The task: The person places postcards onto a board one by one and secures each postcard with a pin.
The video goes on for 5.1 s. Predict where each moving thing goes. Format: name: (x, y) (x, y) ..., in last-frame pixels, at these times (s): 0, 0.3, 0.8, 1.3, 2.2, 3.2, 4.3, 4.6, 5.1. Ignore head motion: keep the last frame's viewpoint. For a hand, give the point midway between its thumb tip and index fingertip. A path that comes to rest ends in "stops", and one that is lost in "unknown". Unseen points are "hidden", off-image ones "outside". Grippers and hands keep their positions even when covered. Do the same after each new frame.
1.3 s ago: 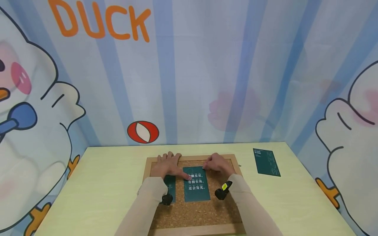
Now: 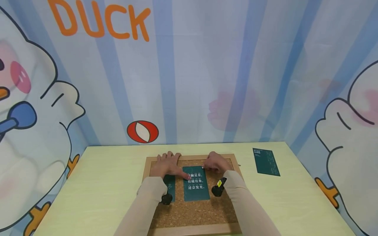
dark green postcard: (266, 162) (266, 162) (266, 162) (266, 162) (266, 162) (265, 161) (264, 168) (266, 173) (266, 174)
right hand: (204, 163) (204, 163) (203, 163) (203, 163) (207, 160) (251, 158) (262, 165) (263, 167) (265, 168)

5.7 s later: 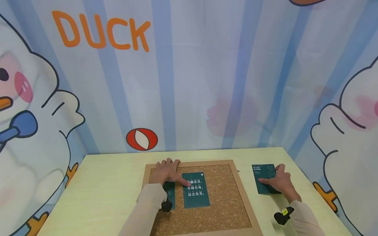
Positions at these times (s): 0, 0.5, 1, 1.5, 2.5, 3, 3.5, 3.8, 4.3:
dark green postcard: (266, 179) (263, 178) (254, 175) (240, 176) (224, 183) (221, 186) stops
right hand: (262, 170) (258, 169) (250, 166) (237, 167) (222, 173) (219, 175) stops

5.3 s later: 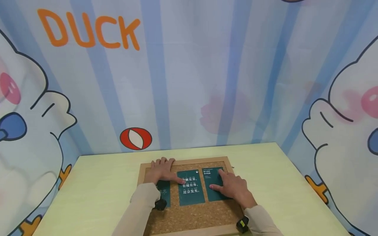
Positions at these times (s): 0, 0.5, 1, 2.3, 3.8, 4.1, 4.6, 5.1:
small push pin: (233, 167) (233, 167) (233, 167) (233, 167) (232, 166) (226, 167) (222, 167) (221, 167)
left hand: (179, 166) (180, 167) (181, 165) (199, 162) stops
right hand: (212, 174) (213, 173) (213, 173) (217, 169) (228, 162) (223, 164) (219, 164) (219, 163)

